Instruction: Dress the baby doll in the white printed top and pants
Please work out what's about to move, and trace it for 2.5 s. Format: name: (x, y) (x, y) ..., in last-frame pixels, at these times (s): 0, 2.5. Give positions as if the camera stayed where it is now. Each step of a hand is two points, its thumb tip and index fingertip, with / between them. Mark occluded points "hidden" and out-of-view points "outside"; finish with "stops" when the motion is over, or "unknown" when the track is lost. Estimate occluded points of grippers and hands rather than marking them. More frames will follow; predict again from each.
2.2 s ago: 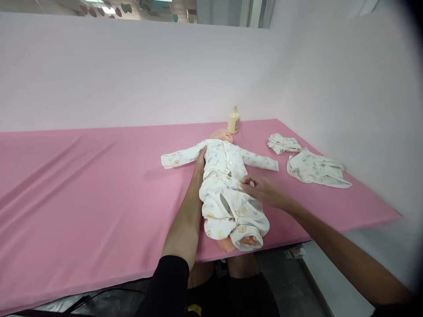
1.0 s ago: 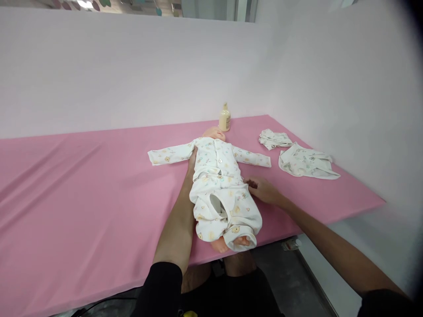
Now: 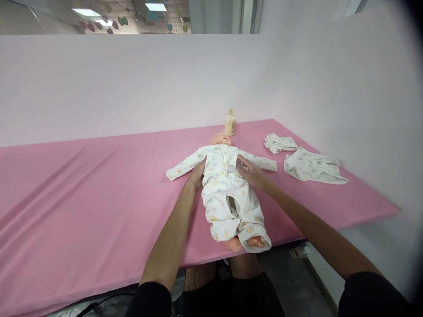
right hand: (238, 168)/(235, 156) (214, 181)/(228, 178)

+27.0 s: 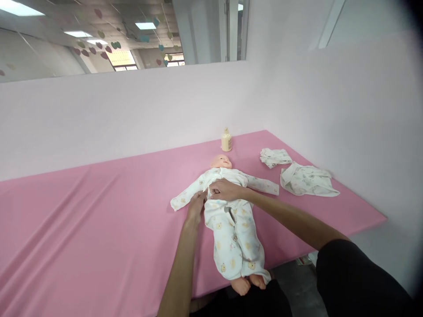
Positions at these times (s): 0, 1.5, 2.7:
left hand: (211, 187)/(208, 195) (205, 191)/(205, 191) (214, 204)/(212, 212)
right hand: (212, 196)/(218, 195) (220, 204)/(217, 205) unknown

